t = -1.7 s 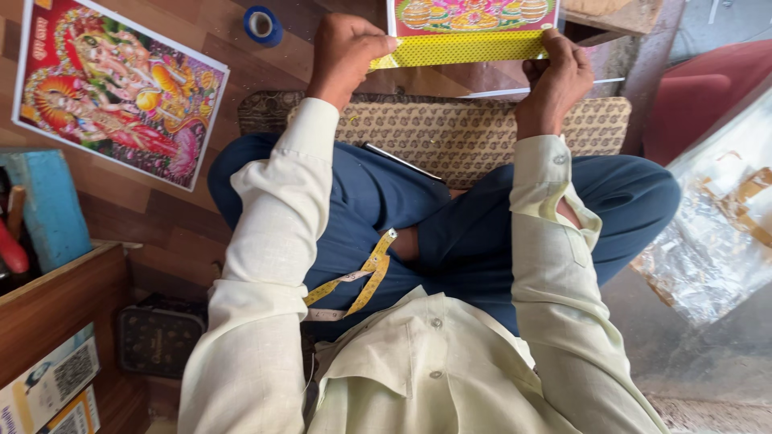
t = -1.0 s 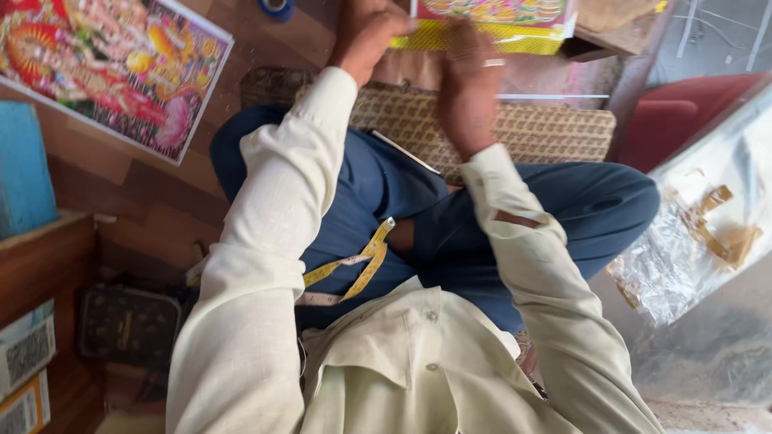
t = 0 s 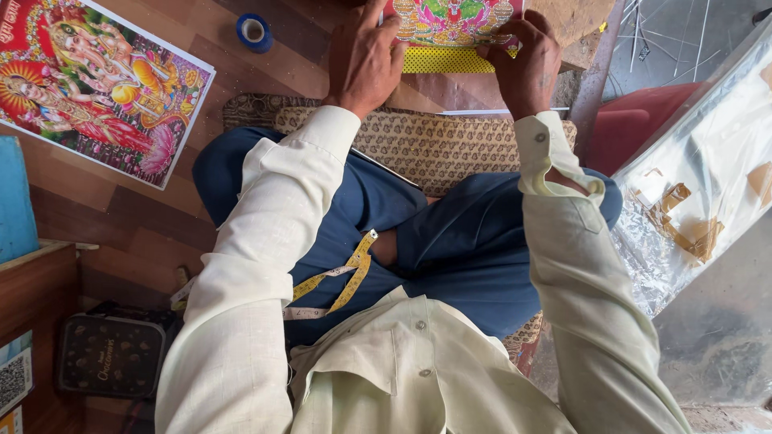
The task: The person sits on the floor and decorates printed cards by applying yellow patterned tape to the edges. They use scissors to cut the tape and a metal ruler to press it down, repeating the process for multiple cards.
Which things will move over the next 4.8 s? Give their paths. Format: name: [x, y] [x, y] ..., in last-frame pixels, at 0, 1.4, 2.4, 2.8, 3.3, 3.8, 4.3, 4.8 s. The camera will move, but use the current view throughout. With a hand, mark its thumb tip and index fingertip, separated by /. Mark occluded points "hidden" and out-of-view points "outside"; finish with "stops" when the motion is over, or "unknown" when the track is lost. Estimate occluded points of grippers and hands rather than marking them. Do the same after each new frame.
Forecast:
red deity picture card on board: [456, 20] [458, 26] [444, 18] [444, 18] [444, 18] [438, 23] [444, 36] [447, 34]
orange-handled scissors: hidden hidden hidden hidden hidden hidden [377, 166] [376, 134]
left hand: [403, 44]/[396, 23] [423, 58]/[410, 3] [373, 46]/[381, 22] [373, 56]/[377, 43] [364, 54]/[368, 12] [362, 55]/[381, 19] [366, 52]/[377, 29] [368, 51]/[370, 47]
right hand: [480, 50]/[499, 27] [475, 65]/[502, 20] unknown

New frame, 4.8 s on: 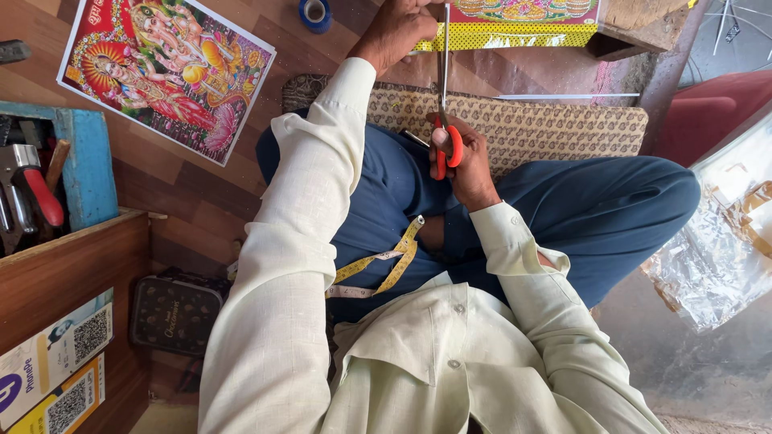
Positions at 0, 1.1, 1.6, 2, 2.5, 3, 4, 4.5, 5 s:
red deity picture card on board: [522, 12] [522, 11] [521, 10] outside outside [670, 99] [651, 171] [678, 176] [652, 167]
yellow dotted tape roll: hidden hidden [417, 47] [403, 1] outside outside stops
orange-handled scissors: [444, 118] [446, 119] [460, 133] [484, 117] [547, 150] stops
left hand: [434, 31]/[436, 27] [431, 29]/outside [423, 31]/outside unknown
right hand: [437, 130]/[428, 117] [433, 133]/[427, 117] [444, 155]/[450, 127] [479, 143]/[497, 115] [508, 21]/[500, 11] [688, 207]/[698, 169] [680, 253]/[664, 235] [669, 183]/outside [728, 141]/outside

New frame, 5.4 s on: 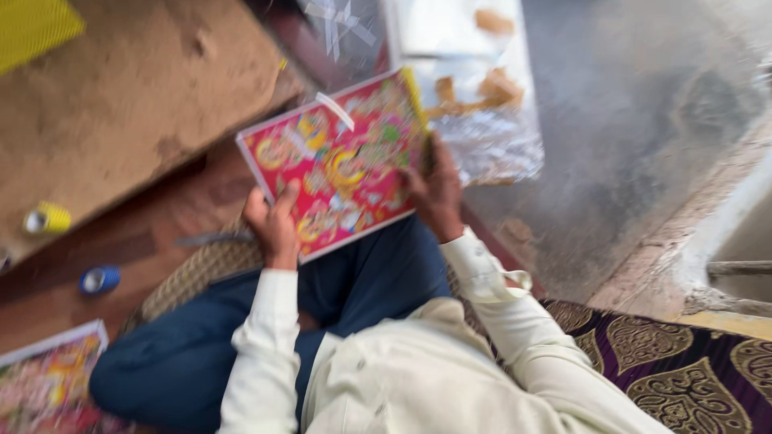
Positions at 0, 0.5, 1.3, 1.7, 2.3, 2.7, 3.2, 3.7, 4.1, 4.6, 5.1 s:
red deity picture card on board: [340, 162] [334, 165] [300, 137] [288, 159] [254, 168] [171, 138] [105, 161] [134, 173] [123, 167] [114, 171] [111, 189]
left hand: [295, 183]/[285, 190] [297, 183]/[285, 189] [254, 185]/[253, 175] [277, 202]/[285, 199] [272, 213]/[292, 208] [199, 197]/[201, 182] [199, 185]/[194, 179] [181, 206]/[180, 210] [176, 202]/[178, 209] [175, 200]/[172, 204] [94, 205]/[75, 206]
right hand: [399, 165]/[434, 127] [399, 87]/[412, 55] [408, 162]/[398, 153] [316, 120]/[287, 11] [257, 49]/[250, 15] [247, 179]/[245, 129] [236, 143]/[232, 142] [254, 138]/[257, 143] [251, 129]/[259, 136] [254, 123]/[256, 129] [267, 140]/[268, 135]

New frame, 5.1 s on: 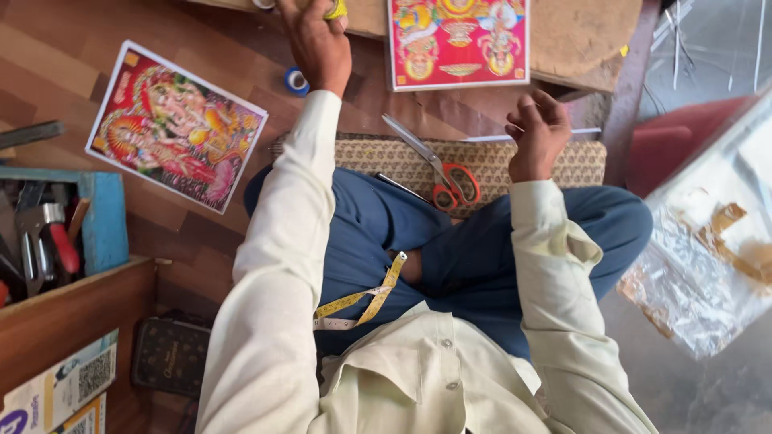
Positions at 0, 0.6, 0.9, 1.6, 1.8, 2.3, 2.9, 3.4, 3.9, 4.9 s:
red deity picture card on board: [458, 36] [458, 36] [458, 36] [458, 36] [458, 36] [458, 36] [461, 58] [460, 59] [460, 61] [458, 71]
yellow dotted tape roll: [334, 8] [462, 127] [461, 127] [460, 126] [460, 128] [453, 128] [365, 103] [373, 92] stops
left hand: [351, 13]/[340, 0] [458, 142]/[454, 124] [456, 144]/[450, 127] [460, 142]/[457, 130] [459, 143]/[453, 129] [464, 144]/[452, 137] [393, 111]/[361, 116] [390, 98]/[383, 97] stops
right hand: [525, 96]/[526, 92] [474, 128]/[473, 121] [476, 130]/[475, 124] [499, 116]/[487, 105] [486, 125]/[474, 119] [474, 124]/[474, 126] [522, 98]/[520, 109] [526, 95]/[522, 106] [525, 95]/[522, 105] [530, 90]/[530, 103]

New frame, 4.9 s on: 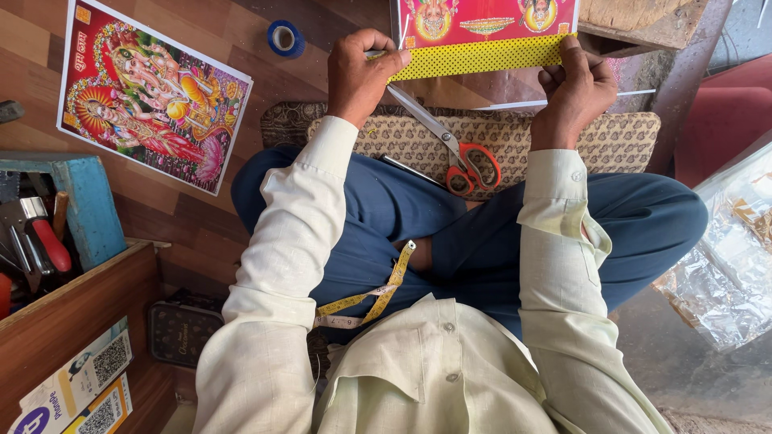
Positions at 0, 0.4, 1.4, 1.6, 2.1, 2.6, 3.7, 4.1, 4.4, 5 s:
red deity picture card on board: [487, 24] [485, 20] outside outside outside [505, 3] [509, 4] [508, 1] outside outside
yellow dotted tape roll: [379, 57] [380, 61] [406, 55] [407, 42] [407, 50] [408, 59] [410, 59] [412, 58] [414, 57] [385, 26]
orange-handled scissors: [452, 143] [452, 143] [452, 143] [452, 143] [453, 141] [447, 180] [428, 135] [432, 145] [458, 162] [456, 159]
left hand: [405, 53]/[396, 55] [406, 53]/[398, 58] [427, 45]/[425, 48] [424, 38]/[416, 27] [413, 33]/[424, 3] [409, 40]/[421, 3] [414, 40]/[423, 3] [415, 38]/[426, 3] [417, 38]/[427, 3] [394, 26]/outside
right hand: [576, 39]/[574, 56] [563, 36]/[572, 35] [574, 18]/[595, 24] [603, 33]/[610, 40] [464, 174]/[480, 146] [447, 197]/[439, 184] [421, 154]/[419, 128] [425, 173]/[425, 140] [484, 179]/[484, 138] [484, 88]/[506, 5]

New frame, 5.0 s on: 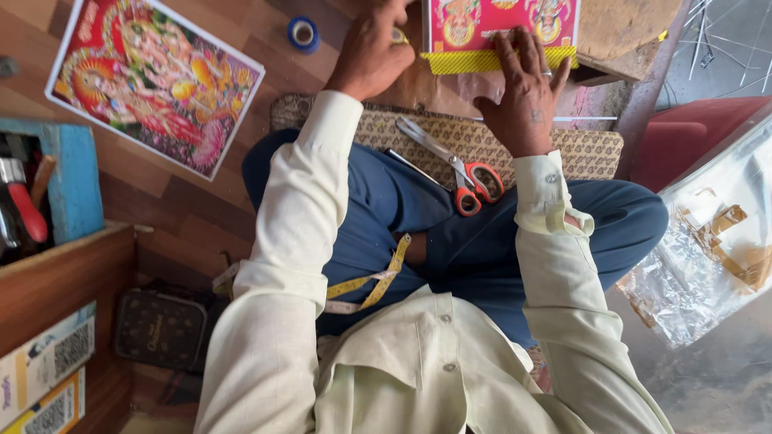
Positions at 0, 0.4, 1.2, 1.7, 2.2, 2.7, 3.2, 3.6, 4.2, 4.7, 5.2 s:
red deity picture card on board: [502, 24] [499, 1] outside [514, 59] [523, 68] [527, 70] [506, 69] [512, 70] [497, 76] [487, 76] [523, 72]
yellow dotted tape roll: [397, 37] [384, 7] outside stops
left hand: [404, 39]/[406, 7] outside outside [448, 15]/outside outside/[452, 13] outside/[456, 18] outside/[459, 18] [474, 5]/[459, 26] [448, 12]/[441, 17] [428, 13]/[413, 28] [431, 12]/[427, 16]
right hand: [476, 103]/[502, 33] [462, 87]/[464, 81] [661, 78]/[680, 59] [611, 54]/[620, 34] [625, 40]/[625, 39] [626, 43]/[652, 21] [536, 39]/[548, 15] [534, 30]/[545, 24] [558, 48]/[574, 33] [525, 52]/[539, 45] [440, 78]/[439, 46]

